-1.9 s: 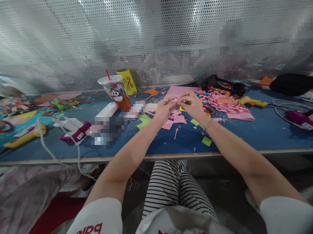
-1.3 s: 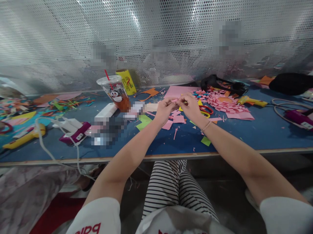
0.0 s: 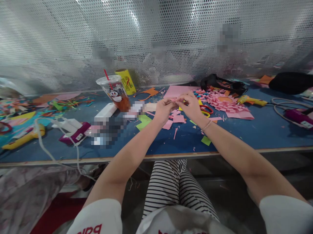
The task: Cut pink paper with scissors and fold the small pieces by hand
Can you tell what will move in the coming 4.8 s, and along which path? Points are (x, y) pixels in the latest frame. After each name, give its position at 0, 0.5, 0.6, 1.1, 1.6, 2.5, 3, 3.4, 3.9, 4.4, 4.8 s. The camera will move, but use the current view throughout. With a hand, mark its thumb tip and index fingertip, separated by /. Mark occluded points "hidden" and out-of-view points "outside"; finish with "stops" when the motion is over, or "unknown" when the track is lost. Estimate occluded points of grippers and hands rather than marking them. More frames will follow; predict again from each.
small folded pink paper piece: (176, 99) (177, 100) (177, 99) (177, 99) (176, 100) (177, 100) (177, 102) (177, 102) (172, 111) hidden hidden
pink paper square: (179, 119) (179, 119) (179, 119) (179, 119) (179, 119) (179, 119) (179, 119) (179, 119) (179, 119) (178, 119) (176, 113)
left hand: (178, 103)/(177, 100) (178, 100)/(178, 100) (178, 100)/(178, 100) (180, 103)/(179, 102) (176, 102)/(173, 104) (177, 101)/(176, 100) (179, 104)/(177, 104) (179, 102)/(177, 104) (172, 112)/(172, 110) unknown
right hand: (177, 102)/(176, 102) (179, 101)/(179, 102) (179, 100)/(180, 101) (180, 100)/(180, 101) (177, 102)/(178, 98) (178, 99)/(178, 104) (178, 103)/(181, 108) (177, 102)/(180, 108) (183, 109)/(187, 113) (179, 117)/(183, 117) (178, 111)/(181, 111)

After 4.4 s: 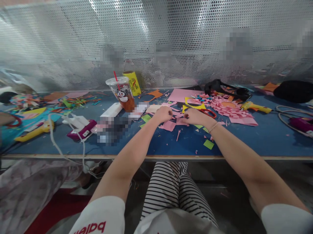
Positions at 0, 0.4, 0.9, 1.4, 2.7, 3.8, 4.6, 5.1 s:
pink paper square: (181, 121) (180, 115) (179, 103) (180, 103) (176, 106) (174, 105) (175, 105) (179, 105)
right hand: (183, 119)/(186, 120) (182, 114)/(185, 114) (185, 107)/(184, 102) (186, 105)/(185, 105) (183, 111)/(174, 106) (182, 112)/(174, 110) (184, 111)/(175, 108) (178, 108)/(180, 109)

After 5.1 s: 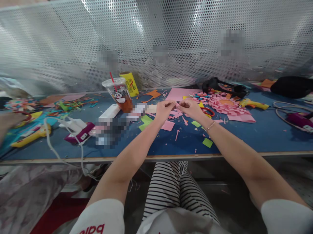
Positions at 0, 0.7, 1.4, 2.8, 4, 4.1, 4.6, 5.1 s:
pink paper square: (177, 105) (178, 106) (178, 110) (179, 102) (166, 99) (168, 99) (178, 102) (179, 104)
scissors with yellow and red handles: (208, 111) (208, 111) (208, 111) (208, 111) (199, 110) (198, 109) (199, 93) (201, 95)
left hand: (177, 103)/(177, 104) (177, 104)/(178, 106) (177, 104)/(176, 105) (177, 105)/(175, 104) (165, 97)/(166, 101) (167, 97)/(168, 101) (176, 101)/(175, 107) (178, 101)/(175, 107)
right hand: (176, 107)/(178, 108) (176, 108)/(178, 109) (178, 110)/(177, 107) (181, 103)/(182, 105) (200, 112)/(202, 113) (201, 111)/(202, 112) (179, 104)/(188, 102) (178, 103)/(189, 101)

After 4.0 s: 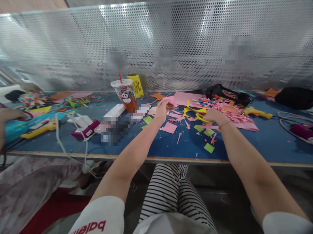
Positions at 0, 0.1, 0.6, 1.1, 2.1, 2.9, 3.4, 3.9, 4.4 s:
pink paper square: (171, 101) (172, 102) (182, 106) (183, 108) (183, 107) (183, 106) (183, 106) (168, 98) (166, 97)
scissors with yellow and red handles: (202, 114) (201, 113) (203, 98) (204, 100) (205, 100) (205, 100) (205, 100) (193, 105) (182, 109)
left hand: (169, 100)/(171, 103) (171, 100)/(172, 104) (180, 104)/(179, 110) (182, 104)/(178, 110) (182, 106)/(179, 110) (188, 111)/(181, 111) (189, 113)/(183, 110) (170, 99)/(168, 101) (171, 97)/(168, 98)
right hand: (203, 116)/(204, 118) (204, 115)/(205, 117) (183, 108)/(192, 106) (182, 106)/(193, 105) (184, 105)/(194, 105) stops

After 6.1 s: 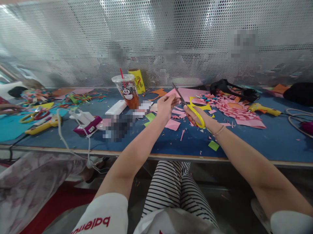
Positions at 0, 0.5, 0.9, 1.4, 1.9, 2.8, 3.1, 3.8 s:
pink paper square: (173, 94) (176, 96) (181, 99) (188, 100) (182, 99) (186, 104) (186, 105) (186, 103)
scissors with yellow and red handles: (186, 104) (187, 102) (202, 95) (212, 94) (204, 104) (217, 113) hidden hidden
left hand: (176, 93)/(174, 98) (179, 95)/(178, 100) (180, 105)/(183, 96) (186, 107)/(188, 98) (183, 102)/(181, 99) (187, 104)/(186, 106) (185, 107)/(184, 106) (185, 108)/(184, 103)
right hand: (182, 106)/(189, 116) (183, 105)/(190, 115) (189, 101)/(194, 105) (190, 97)/(199, 100) (198, 107)/(203, 106) (185, 108)/(191, 110) (189, 107)/(190, 105) (193, 104)/(189, 98)

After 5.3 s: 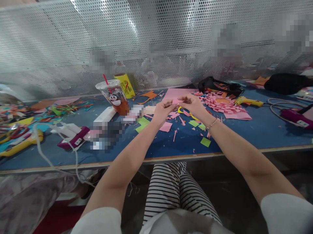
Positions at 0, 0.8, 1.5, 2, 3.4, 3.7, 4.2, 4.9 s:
left hand: (178, 105)/(177, 102) (176, 103)/(173, 102) (176, 103)/(174, 101) (176, 104)/(174, 102) (177, 104)/(176, 103) (177, 103)/(176, 104) (177, 103)/(175, 103) (172, 101)/(171, 102)

